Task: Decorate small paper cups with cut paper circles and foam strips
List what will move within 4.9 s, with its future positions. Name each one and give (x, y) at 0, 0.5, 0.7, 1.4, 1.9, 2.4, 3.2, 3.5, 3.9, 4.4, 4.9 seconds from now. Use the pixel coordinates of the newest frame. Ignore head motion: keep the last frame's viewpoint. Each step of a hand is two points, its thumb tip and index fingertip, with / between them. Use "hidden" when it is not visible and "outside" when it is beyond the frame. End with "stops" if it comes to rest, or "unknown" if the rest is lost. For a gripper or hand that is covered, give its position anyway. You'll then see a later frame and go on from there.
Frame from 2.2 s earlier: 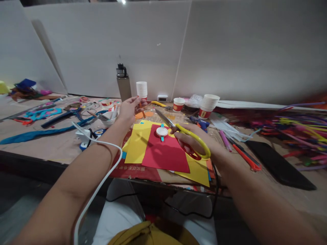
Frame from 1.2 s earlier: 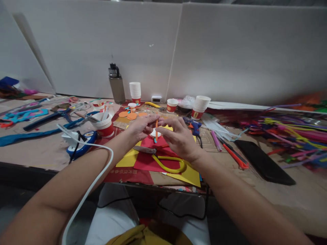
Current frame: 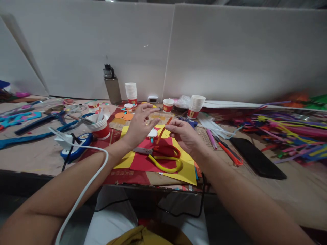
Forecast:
left hand: (160, 118)/(161, 112) (165, 131)/(164, 134) (165, 130)/(163, 136) (160, 129)/(164, 127) (161, 129)/(164, 128) (166, 128)/(163, 134) (165, 127)/(163, 132) (164, 127)/(164, 131) (165, 125)/(166, 130) (166, 132)/(167, 130) (168, 132)/(166, 131)

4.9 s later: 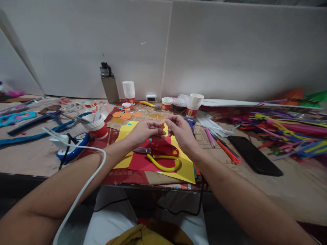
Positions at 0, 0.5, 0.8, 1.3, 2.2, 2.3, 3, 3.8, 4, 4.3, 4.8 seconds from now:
scissors with yellow and red handles: (151, 153) (151, 153) (151, 153) (151, 153) (151, 153) (151, 153) (151, 153) (151, 153) (151, 153) (151, 152) (157, 136)
thin orange foam strip: (162, 126) (162, 128) (162, 128) (162, 126) (160, 123) (160, 123) (159, 124) (153, 117) (144, 108) (142, 105) (118, 86)
left hand: (167, 131)/(165, 130) (167, 131)/(165, 131) (165, 132)/(165, 131) (161, 130)/(162, 130) (160, 121)/(157, 122) (160, 121)/(157, 122) (159, 120)/(157, 122) (153, 114)/(150, 115) (144, 106)/(143, 107) (141, 102)/(140, 104) (116, 83)/(115, 88)
right hand: (165, 121)/(166, 121) (162, 126)/(164, 126) (162, 126)/(164, 127) (162, 125)/(164, 126) (161, 126)/(162, 129) (161, 126)/(162, 129) (161, 126)/(162, 130) (161, 126)/(160, 129) (161, 154)/(157, 148) (163, 160)/(153, 148) (163, 144)/(153, 135)

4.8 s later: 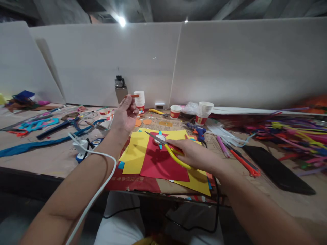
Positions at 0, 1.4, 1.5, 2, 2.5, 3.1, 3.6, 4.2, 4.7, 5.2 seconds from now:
scissors with yellow and red handles: (168, 144) (192, 122) (191, 123) (191, 122) (180, 132) (179, 134) stops
thin orange foam strip: (134, 97) (174, 128) (176, 131) (171, 124) (156, 110) (156, 110) (156, 110) (159, 114) stops
left hand: (132, 95)/(131, 99) (174, 129)/(174, 127) (174, 131)/(174, 129) (170, 124)/(169, 129) (154, 111)/(156, 115) (155, 111)/(156, 115) (155, 111)/(156, 115) (159, 115)/(158, 119) stops
right hand: (174, 152)/(163, 142) (180, 131)/(186, 121) (179, 133)/(185, 122) (181, 131)/(186, 121) (179, 135)/(173, 140) (177, 135)/(174, 140) (177, 135)/(173, 140) (175, 136)/(170, 140) stops

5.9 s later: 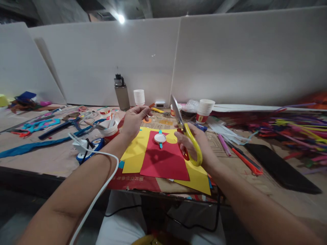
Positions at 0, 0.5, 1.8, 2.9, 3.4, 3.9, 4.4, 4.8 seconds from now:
scissors with yellow and red handles: (183, 127) (184, 125) (178, 132) (188, 121) (185, 124) (191, 123) stops
thin orange foam strip: (151, 108) (166, 118) (162, 116) (170, 131) (171, 133) (174, 130) stops
left hand: (152, 108)/(152, 110) (165, 119)/(162, 121) (161, 116)/(158, 120) (173, 134)/(171, 137) (173, 137)/(170, 139) (175, 134)/(175, 134) stops
right hand: (175, 132)/(177, 130) (176, 134)/(177, 123) (172, 136)/(176, 141) (177, 131)/(180, 120) (175, 135)/(178, 123) (179, 131)/(183, 121) stops

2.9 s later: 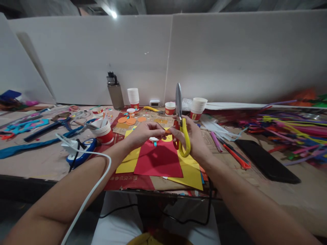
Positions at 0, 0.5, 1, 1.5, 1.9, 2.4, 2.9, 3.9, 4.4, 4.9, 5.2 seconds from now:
scissors with yellow and red handles: (181, 119) (178, 122) (184, 121) (184, 122) (183, 122) (183, 123) (184, 122) (168, 133) stops
thin orange foam strip: (163, 129) (164, 132) (167, 128) (166, 127) (166, 128) (165, 128) (164, 126) (146, 113) stops
left hand: (167, 132)/(165, 135) (167, 135)/(163, 137) (169, 132)/(168, 132) (170, 132)/(168, 132) (169, 131)/(167, 134) (169, 130)/(167, 133) (168, 130)/(165, 133) (144, 112)/(145, 113) stops
right hand: (170, 129)/(173, 119) (168, 133)/(171, 121) (171, 129)/(176, 120) (172, 127)/(178, 120) (170, 127)/(176, 121) (170, 127)/(176, 121) (171, 127)/(176, 121) (161, 139)/(164, 141) (162, 140)/(164, 143) (162, 141)/(162, 143) (161, 141)/(161, 142)

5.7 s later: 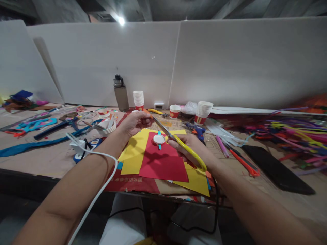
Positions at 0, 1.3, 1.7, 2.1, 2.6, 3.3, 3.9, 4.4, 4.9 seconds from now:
right hand: (167, 143)/(166, 144) (167, 143)/(168, 147) (167, 144)/(169, 148) (167, 144)/(174, 150) stops

